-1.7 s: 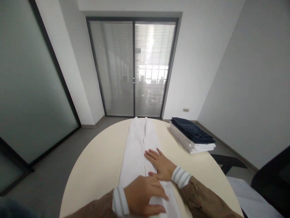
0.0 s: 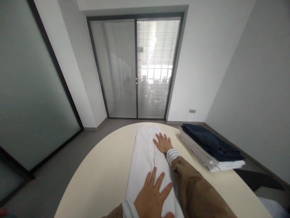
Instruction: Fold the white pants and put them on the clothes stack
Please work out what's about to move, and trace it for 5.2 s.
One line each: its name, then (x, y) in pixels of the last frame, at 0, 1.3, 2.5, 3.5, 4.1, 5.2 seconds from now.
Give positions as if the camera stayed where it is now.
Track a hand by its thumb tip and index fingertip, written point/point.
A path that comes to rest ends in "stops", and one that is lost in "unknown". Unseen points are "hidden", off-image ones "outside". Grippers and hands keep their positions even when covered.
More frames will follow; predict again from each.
white pants: (150, 165) (154, 191) (155, 186) (156, 186) (156, 189) (154, 171)
left hand: outside/(173, 185) (140, 180)/(141, 166) (134, 162)/(136, 158) (142, 176)/(144, 171) (139, 178)/(138, 179) (137, 144)/(139, 142)
right hand: (154, 140)/(156, 134) (170, 189)/(164, 183) (178, 180)/(171, 180) (169, 187)/(166, 167) (176, 208)/(167, 187) (166, 147)/(164, 141)

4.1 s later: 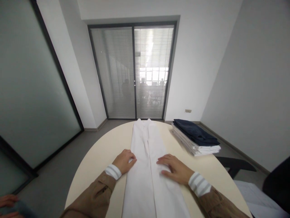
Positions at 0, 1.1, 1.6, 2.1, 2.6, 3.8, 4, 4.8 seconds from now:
white pants: (149, 166) (149, 158) (149, 155) (150, 164) (146, 170) (147, 164) (147, 163) (148, 166)
left hand: (136, 159)/(135, 161) (134, 137)/(137, 135) (137, 131)/(138, 130) (140, 138)/(135, 127) (139, 141)/(140, 133) (133, 131)/(134, 135) (134, 132)/(134, 136) (137, 138)/(133, 137)
right hand: (163, 175)/(157, 164) (159, 138)/(158, 134) (160, 132)/(158, 126) (163, 128)/(166, 122) (144, 153)/(149, 143) (146, 149)/(148, 136) (146, 150)/(148, 135) (158, 135)/(169, 126)

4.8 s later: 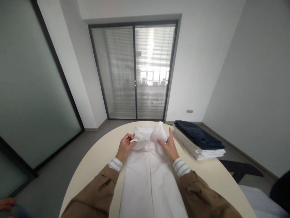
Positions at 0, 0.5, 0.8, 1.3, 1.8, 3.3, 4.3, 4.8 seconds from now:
white pants: (148, 172) (149, 183) (149, 185) (150, 173) (151, 173) (152, 172) (152, 165) (152, 158)
left hand: (137, 142)/(132, 140) (133, 159)/(133, 151) (136, 156)/(139, 163) (141, 167)/(142, 158) (131, 154)/(131, 151) (136, 164)/(137, 157) (136, 172)/(139, 168) (140, 168)/(141, 159)
right hand: (158, 138)/(170, 129) (165, 173)/(160, 146) (164, 189)/(155, 171) (163, 166)/(159, 155) (172, 174)/(161, 162) (165, 157)/(170, 159) (167, 173)/(162, 166) (165, 163)/(162, 156)

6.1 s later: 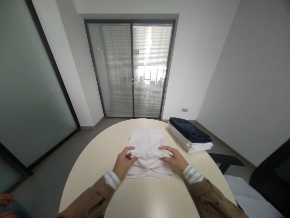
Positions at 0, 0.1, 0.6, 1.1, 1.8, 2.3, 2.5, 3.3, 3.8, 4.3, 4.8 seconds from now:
left hand: (137, 158)/(135, 149) (136, 157)/(134, 152) (135, 161)/(137, 157) (140, 171)/(141, 168) (140, 168)/(140, 169) (140, 167)/(143, 164) (140, 169)/(143, 166) (143, 167)/(144, 167) (141, 167)/(142, 168) (143, 168)/(146, 156) (146, 166)/(144, 155)
right hand: (161, 158)/(159, 149) (161, 156)/(160, 150) (156, 163)/(153, 153) (155, 168)/(152, 164) (152, 175)/(148, 166) (154, 168)/(151, 159) (154, 170)/(151, 164) (164, 156)/(162, 152) (160, 165)/(159, 158) (153, 168)/(150, 154) (149, 169)/(146, 163)

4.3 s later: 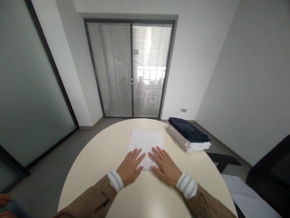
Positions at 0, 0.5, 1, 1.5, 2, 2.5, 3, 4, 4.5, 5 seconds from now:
white pants: (147, 148) (145, 153) (146, 160) (147, 165) (148, 167) (148, 168) (147, 170) (147, 170) (149, 168) (148, 162)
left hand: (142, 167)/(146, 155) (145, 165)/(144, 155) (152, 174)/(151, 167) (131, 141)/(133, 136) (131, 138)/(133, 138) (133, 137)/(135, 133) (146, 154)/(145, 143) (137, 150)/(134, 142) (132, 144)/(128, 136) (134, 143)/(132, 139)
right hand: (152, 167)/(149, 154) (148, 168)/(146, 162) (152, 149)/(150, 143) (165, 143)/(160, 138) (163, 143)/(162, 141) (164, 139)/(160, 138) (148, 152)/(150, 142) (155, 148)/(160, 140) (163, 140)/(164, 135) (160, 145)/(159, 138)

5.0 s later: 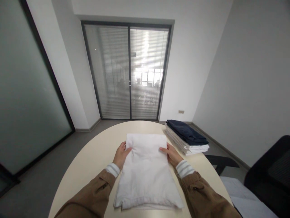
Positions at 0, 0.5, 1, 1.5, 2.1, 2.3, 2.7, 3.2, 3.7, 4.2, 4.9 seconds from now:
white pants: (147, 167) (148, 162) (149, 161) (148, 163) (147, 162) (148, 162) (147, 162) (149, 161) (144, 164) (143, 163) (143, 161)
left hand: (132, 147)/(130, 143) (133, 152)/(133, 144) (133, 155)/(134, 145) (131, 151)/(130, 148) (130, 150)/(129, 146) (131, 149)/(131, 145) (129, 150)/(129, 148) (145, 163)/(144, 151) (144, 160)/(141, 151) (132, 155)/(130, 149) (127, 146)/(124, 142)
right hand: (159, 149)/(158, 142) (160, 150)/(158, 141) (163, 153)/(159, 145) (161, 152)/(158, 146) (161, 149)/(159, 146) (162, 148)/(159, 144) (160, 148)/(158, 144) (155, 147)/(154, 140) (143, 157)/(143, 149) (155, 152)/(158, 145) (159, 160)/(155, 151)

